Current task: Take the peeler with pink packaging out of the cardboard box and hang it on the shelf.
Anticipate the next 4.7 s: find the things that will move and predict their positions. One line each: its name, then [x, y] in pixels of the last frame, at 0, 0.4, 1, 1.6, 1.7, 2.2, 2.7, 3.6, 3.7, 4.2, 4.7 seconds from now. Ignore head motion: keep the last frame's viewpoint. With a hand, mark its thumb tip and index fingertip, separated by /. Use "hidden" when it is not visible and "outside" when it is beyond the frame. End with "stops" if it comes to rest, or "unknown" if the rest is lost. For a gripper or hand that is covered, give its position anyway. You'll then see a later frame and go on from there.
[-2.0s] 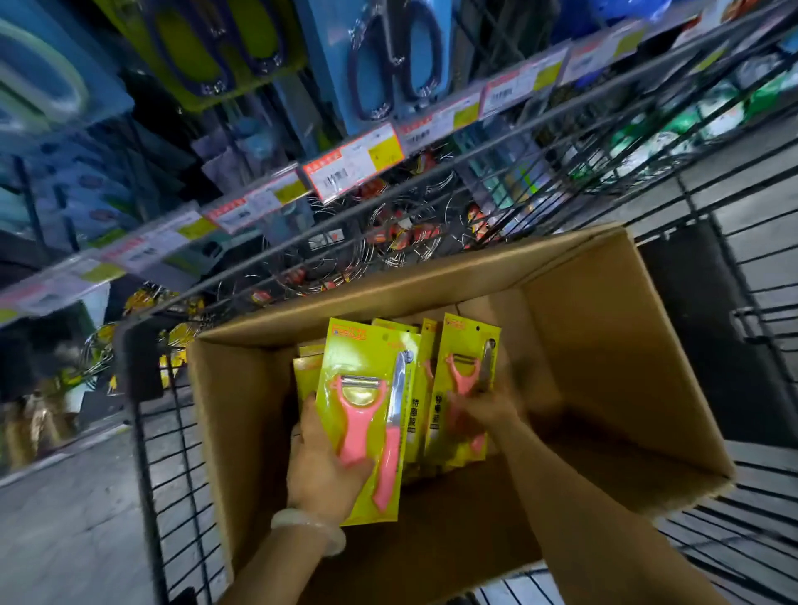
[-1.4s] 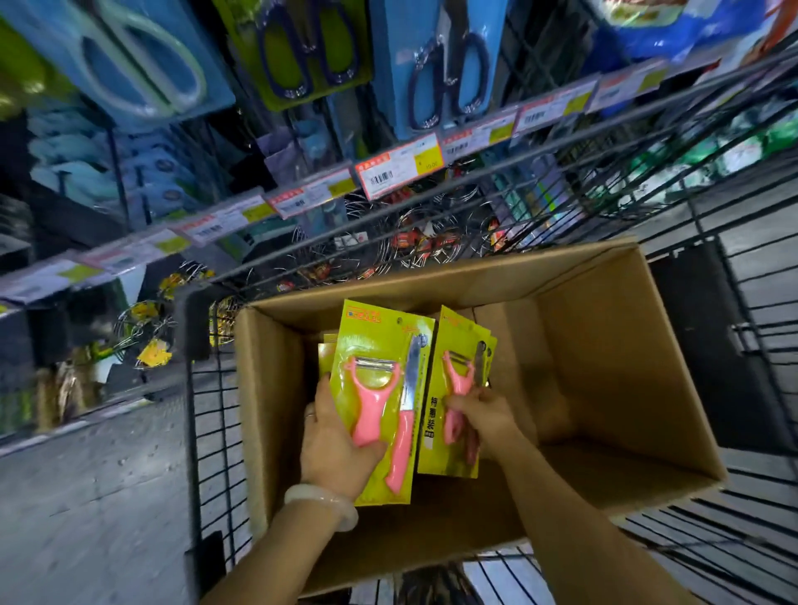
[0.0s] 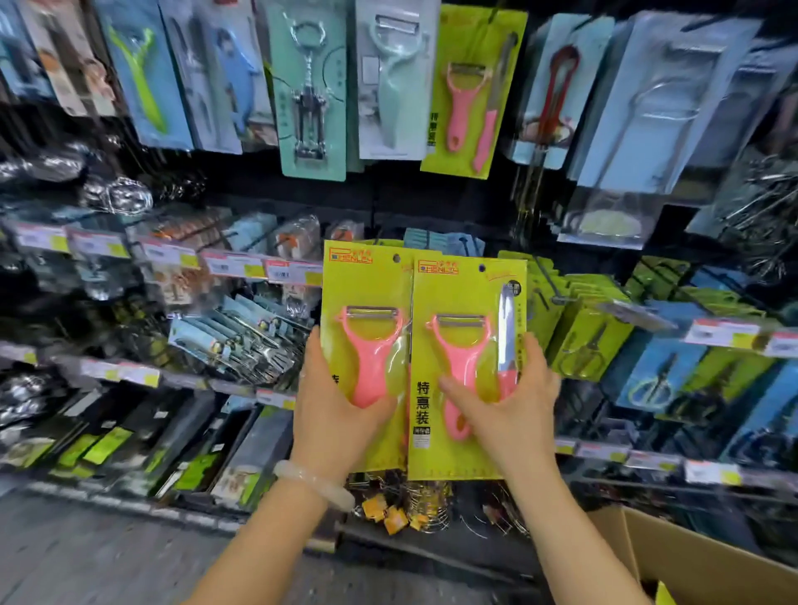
pink peeler and knife set on green card: [368, 355] [367, 248] [380, 115] [373, 120] [373, 124] [373, 127] [381, 129] [498, 117] [494, 122] [486, 127] [474, 117]
pink peeler and knife set on green card: [468, 368] [460, 249] [489, 88] [480, 93] [479, 95] [479, 103] [473, 100] hidden hidden hidden hidden
left hand: [400, 397]/[329, 318] [400, 271]/[334, 193] [422, 133]/[350, 49] [397, 138]/[327, 61] [395, 141]/[325, 64] [388, 144]/[321, 69] [387, 147]/[324, 72] [491, 125]/[429, 50] [490, 129]/[428, 56] [487, 134]/[430, 60] [463, 136]/[430, 80]
right hand: [437, 379]/[523, 322] [430, 252]/[519, 207] [460, 100]/[556, 41] [448, 109]/[548, 58] [446, 114]/[544, 63] [450, 115]/[535, 68] [457, 126]/[513, 97] [480, 117]/[551, 59] [478, 122]/[547, 62] [480, 127]/[541, 72] [469, 120]/[515, 92]

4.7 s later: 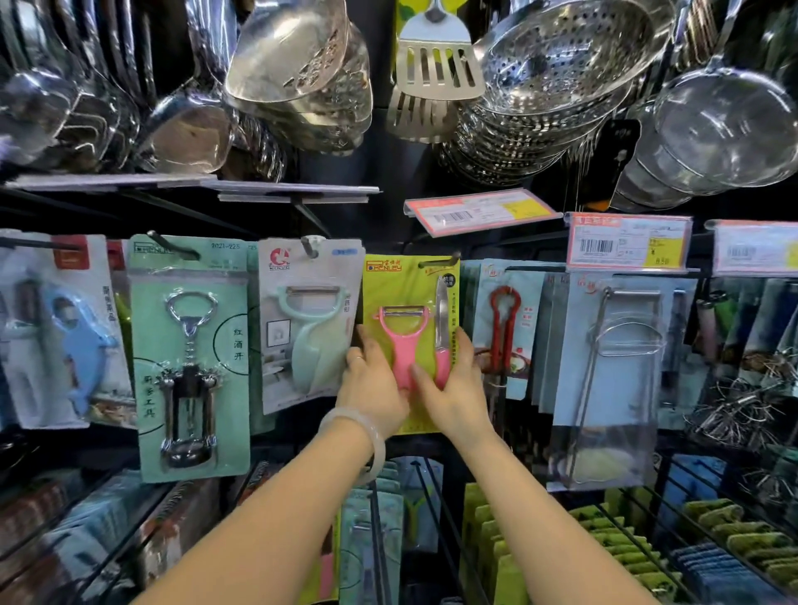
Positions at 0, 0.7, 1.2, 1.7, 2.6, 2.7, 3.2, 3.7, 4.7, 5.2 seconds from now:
pink peeler and knife set on green card: [411, 343] [406, 362] stops
left hand: [408, 383]/[358, 322] [433, 576]/[424, 477] outside outside outside outside outside outside outside outside
right hand: [413, 366]/[458, 327] [432, 557]/[452, 483] outside outside outside outside outside outside outside outside

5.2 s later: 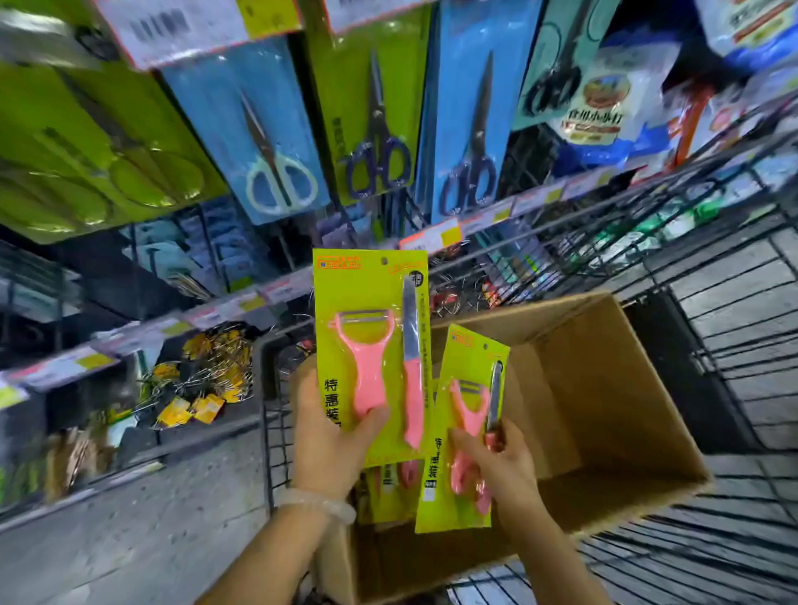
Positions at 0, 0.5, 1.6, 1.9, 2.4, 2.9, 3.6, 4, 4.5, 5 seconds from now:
pink peeler and knife set on green card: [374, 357] outside hidden hidden hidden hidden hidden hidden hidden hidden
pink peeler and knife set on green card: [463, 428] [174, 476] hidden hidden hidden hidden hidden hidden hidden hidden
left hand: [392, 405]/[349, 355] outside unknown
right hand: [448, 431]/[479, 420] [98, 509]/[237, 426] unknown

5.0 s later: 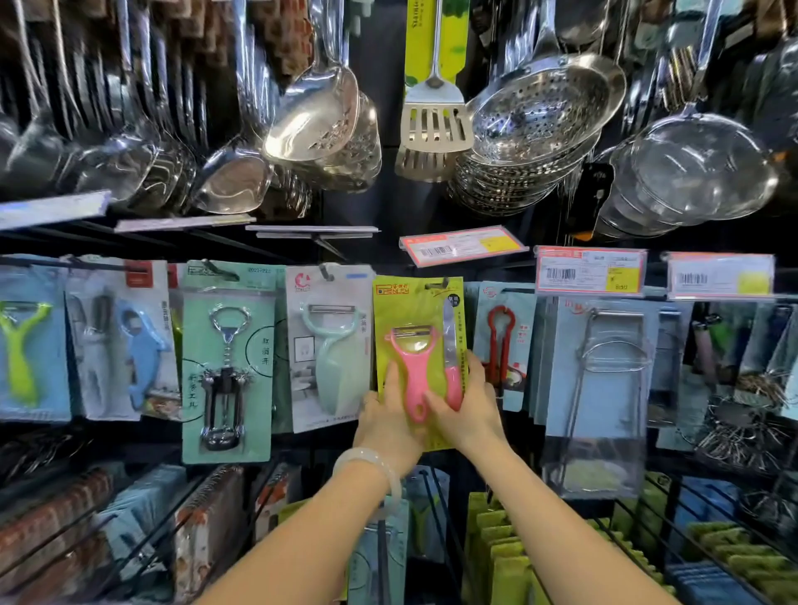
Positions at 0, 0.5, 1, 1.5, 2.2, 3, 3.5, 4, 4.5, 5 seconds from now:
left hand: [425, 421]/[393, 350] [416, 484]/[412, 419] outside outside outside outside outside outside outside outside
right hand: [420, 388]/[467, 345] [442, 456]/[449, 398] outside outside outside outside outside outside outside outside

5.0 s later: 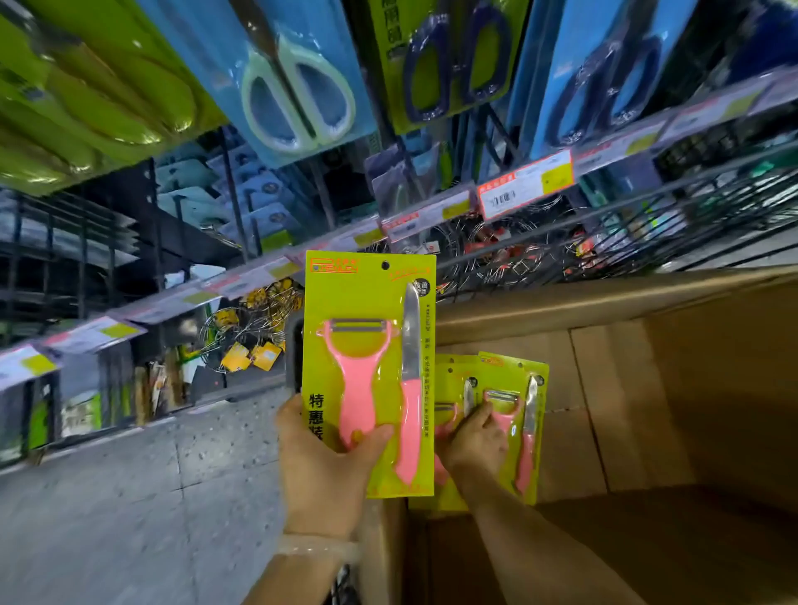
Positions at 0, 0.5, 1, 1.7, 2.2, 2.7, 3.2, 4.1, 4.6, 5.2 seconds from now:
pink peeler and knife set on green card: [369, 373] [369, 370] [334, 381] hidden hidden hidden hidden hidden hidden hidden
pink peeler and knife set on green card: [456, 427] [528, 467] hidden hidden hidden hidden hidden hidden hidden hidden
left hand: [388, 432]/[327, 393] [391, 426]/[326, 388] [365, 484]/[265, 407] unknown
right hand: [428, 422]/[488, 404] [492, 446]/[559, 409] [450, 436]/[560, 324] unknown

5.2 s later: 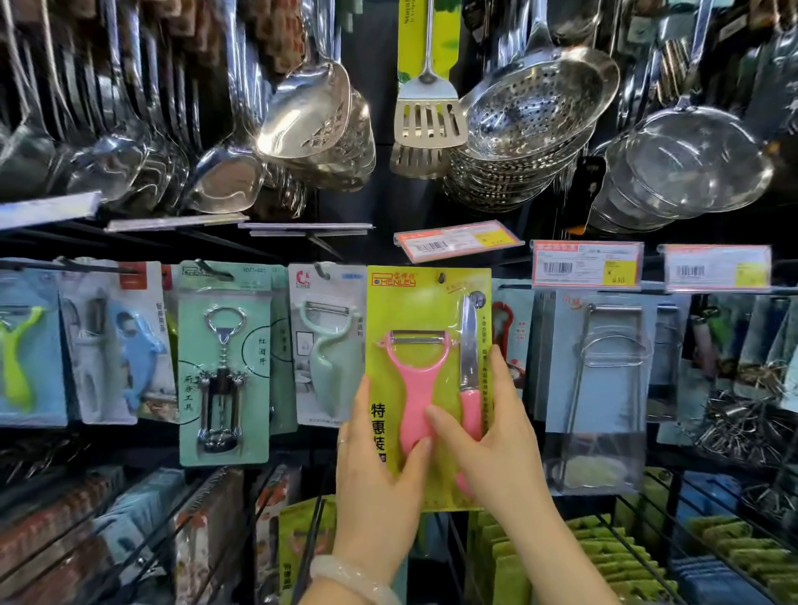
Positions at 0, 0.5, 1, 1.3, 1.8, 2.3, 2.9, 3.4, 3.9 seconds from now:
pink peeler and knife set on green card: [429, 388] [420, 366] [420, 357] [420, 357] [420, 357] hidden hidden hidden hidden
left hand: [432, 434]/[369, 365] [415, 418]/[373, 356] [411, 470]/[396, 405] outside/[473, 525] outside outside outside outside outside
right hand: [423, 407]/[488, 335] [415, 380]/[468, 331] [425, 428]/[449, 361] outside/[503, 536] outside outside outside outside outside

